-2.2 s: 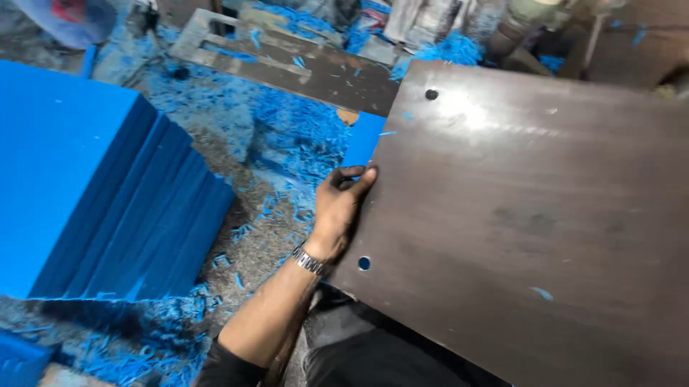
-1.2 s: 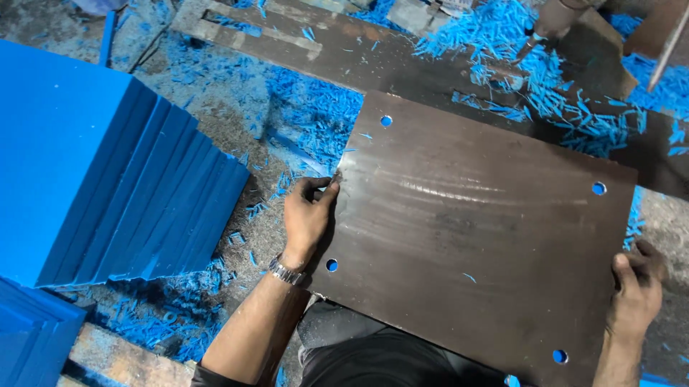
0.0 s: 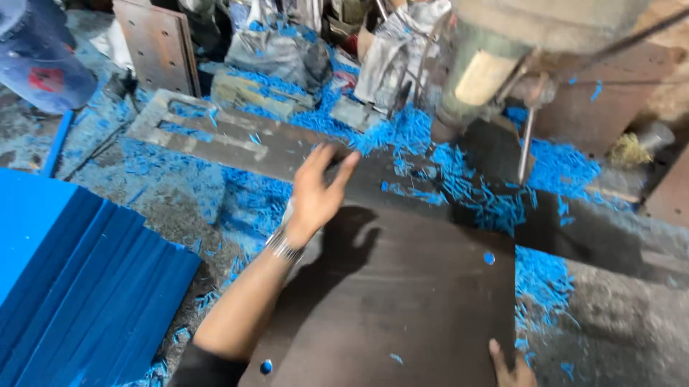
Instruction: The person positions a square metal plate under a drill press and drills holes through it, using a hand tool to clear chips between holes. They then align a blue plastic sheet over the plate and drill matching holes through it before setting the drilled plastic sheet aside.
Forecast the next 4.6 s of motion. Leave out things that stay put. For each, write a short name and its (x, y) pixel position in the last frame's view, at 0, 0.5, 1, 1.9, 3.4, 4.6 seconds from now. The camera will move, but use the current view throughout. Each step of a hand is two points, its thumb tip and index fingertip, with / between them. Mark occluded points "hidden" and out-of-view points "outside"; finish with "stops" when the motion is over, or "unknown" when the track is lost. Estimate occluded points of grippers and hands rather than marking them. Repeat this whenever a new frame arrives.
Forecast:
brown metal plate with four holes: (393, 306) (391, 305) (390, 303) (383, 319) (345, 260) (350, 249)
left hand: (356, 159)/(347, 158) (450, 32)/(446, 17) (441, 46)/(439, 26) (386, 309)/(392, 300) (226, 264)/(227, 273) (236, 253)/(239, 264)

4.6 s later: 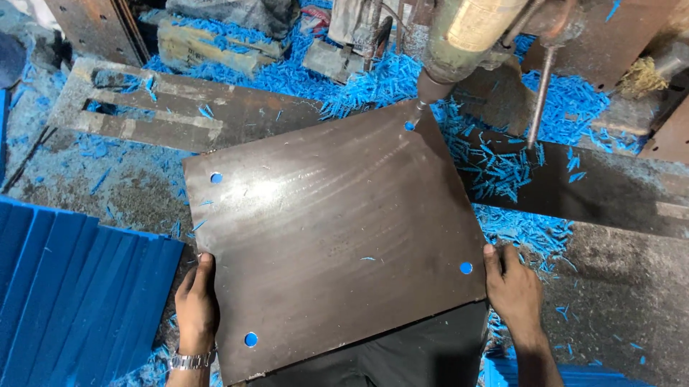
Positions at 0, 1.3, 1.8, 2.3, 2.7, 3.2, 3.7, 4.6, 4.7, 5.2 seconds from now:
drill press feed handle: (550, 54) (550, 54) (550, 54) (579, 73) (617, 97) (599, 108) (580, 114) (577, 114) stops
left hand: (205, 260)/(214, 267) (217, 238)/(183, 235) (405, 154)/(376, 107) stops
right hand: (490, 252)/(500, 261) (507, 235)/(526, 235) unknown

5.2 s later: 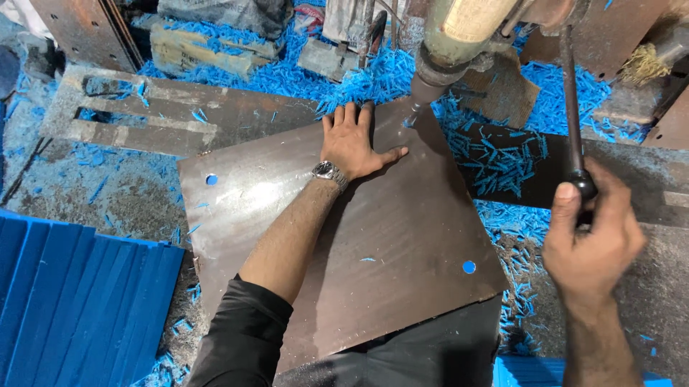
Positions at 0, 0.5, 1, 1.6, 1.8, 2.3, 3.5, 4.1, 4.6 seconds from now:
drill press feed handle: (572, 105) (568, 106) (565, 106) (563, 103) (561, 103) (556, 101) (549, 104) (546, 102) (541, 101)
right hand: (568, 183)/(593, 163) (563, 185)/(587, 163) (564, 176)/(585, 169) (552, 172)/(573, 182) (549, 173)/(570, 181) (541, 172)/(555, 176) (531, 170)/(546, 171) (525, 166)/(538, 166) (516, 163)/(530, 163)

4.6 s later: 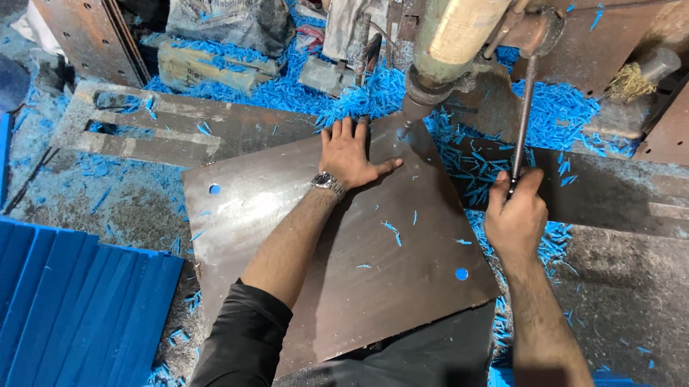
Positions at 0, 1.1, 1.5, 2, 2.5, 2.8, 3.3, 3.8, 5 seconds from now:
drill press feed handle: (524, 118) (519, 118) (519, 117) (516, 113) (512, 108) (512, 108) (507, 105) (506, 100) (505, 90)
right hand: (503, 176)/(517, 176) (492, 172)/(510, 172) (489, 170)/(511, 170) (484, 164)/(506, 162) (481, 158)/(500, 158) (479, 155)/(500, 152) (475, 149)/(493, 145) (472, 140)/(494, 134) (469, 120)/(498, 115)

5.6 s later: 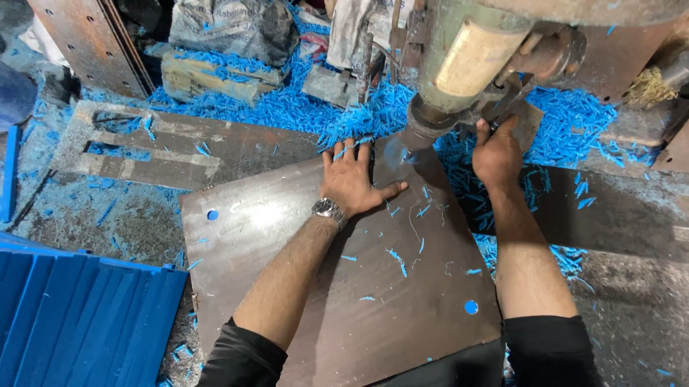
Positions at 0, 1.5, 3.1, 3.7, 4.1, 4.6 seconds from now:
brown metal plate with four holes: (341, 273) (338, 275) (344, 276) (338, 309) (343, 308) (329, 307)
drill press feed handle: (515, 99) (528, 80) (557, 83) (546, 103) stops
left hand: (402, 187)/(367, 148) (402, 189)/(367, 150) (408, 190)/(370, 142) (516, 292)/(479, 258) outside outside/(262, 378)
right hand: (482, 122)/(513, 117) (503, 89)/(486, 82) outside (567, 271)/(546, 266) (500, 320)/(500, 307) (460, 321)/(479, 333)

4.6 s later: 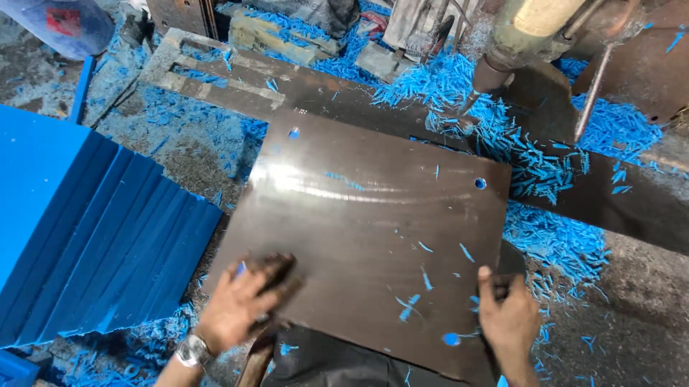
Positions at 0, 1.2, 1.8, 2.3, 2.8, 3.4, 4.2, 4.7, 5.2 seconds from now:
brown metal plate with four holes: (364, 239) (329, 247) (400, 233) (401, 236) (402, 238) (404, 232) (403, 229) stops
drill press feed handle: (608, 48) (608, 48) (608, 48) (608, 48) (608, 48) (608, 48) (608, 48) (608, 48) (595, 64)
left hand: (282, 321)/(300, 279) (231, 202)/(228, 206) (294, 182)/(293, 189) unknown
right hand: (483, 274)/(498, 291) (440, 355)/(439, 310) (496, 365)/(521, 328) unknown

